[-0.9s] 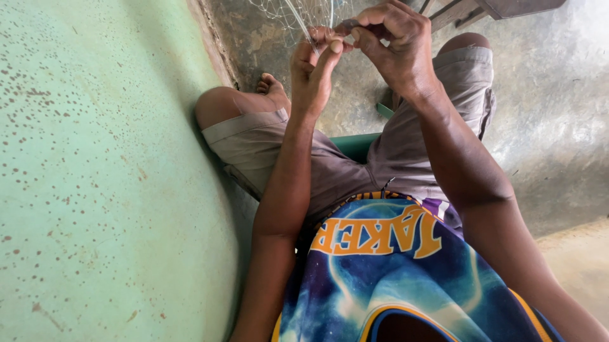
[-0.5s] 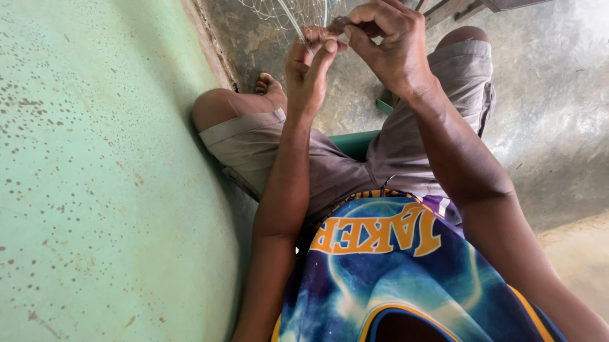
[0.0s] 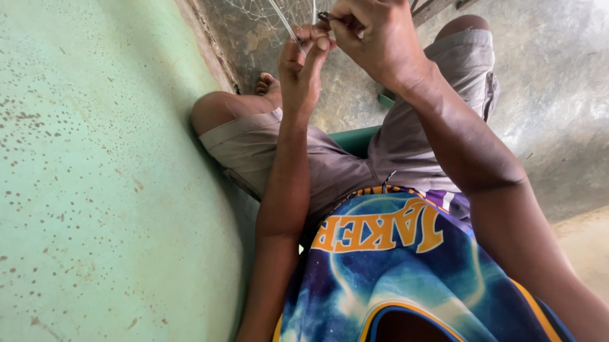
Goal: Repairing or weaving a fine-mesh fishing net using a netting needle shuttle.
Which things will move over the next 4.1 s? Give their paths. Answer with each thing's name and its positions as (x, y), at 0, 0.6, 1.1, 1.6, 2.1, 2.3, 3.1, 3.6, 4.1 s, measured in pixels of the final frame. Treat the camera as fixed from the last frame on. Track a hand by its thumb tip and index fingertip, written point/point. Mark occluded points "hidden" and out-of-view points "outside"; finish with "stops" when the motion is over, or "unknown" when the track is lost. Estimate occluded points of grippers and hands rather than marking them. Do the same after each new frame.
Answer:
fine-mesh fishing net with pale blue edge cord: (289, 13) (302, 16) (336, 22) (344, 31) (341, 35) (344, 37) (342, 36) (344, 40) (309, 27)
left hand: (323, 43)/(328, 38) (291, 33)/(301, 30) (295, 29)/(302, 16) (295, 28)/(311, 14) (314, 28)/(311, 17) (320, 34)/(319, 23) (324, 36)/(319, 19) (325, 37)/(324, 38) (330, 40)/(332, 36)
right hand: (343, 17)/(344, 32) (373, 14)/(370, 14) (423, 16)/(422, 12) (418, 27)/(415, 26) (409, 31)/(407, 32) (407, 25)/(404, 27) (411, 25)/(407, 26) (408, 20)/(398, 20) (391, 12)/(389, 16)

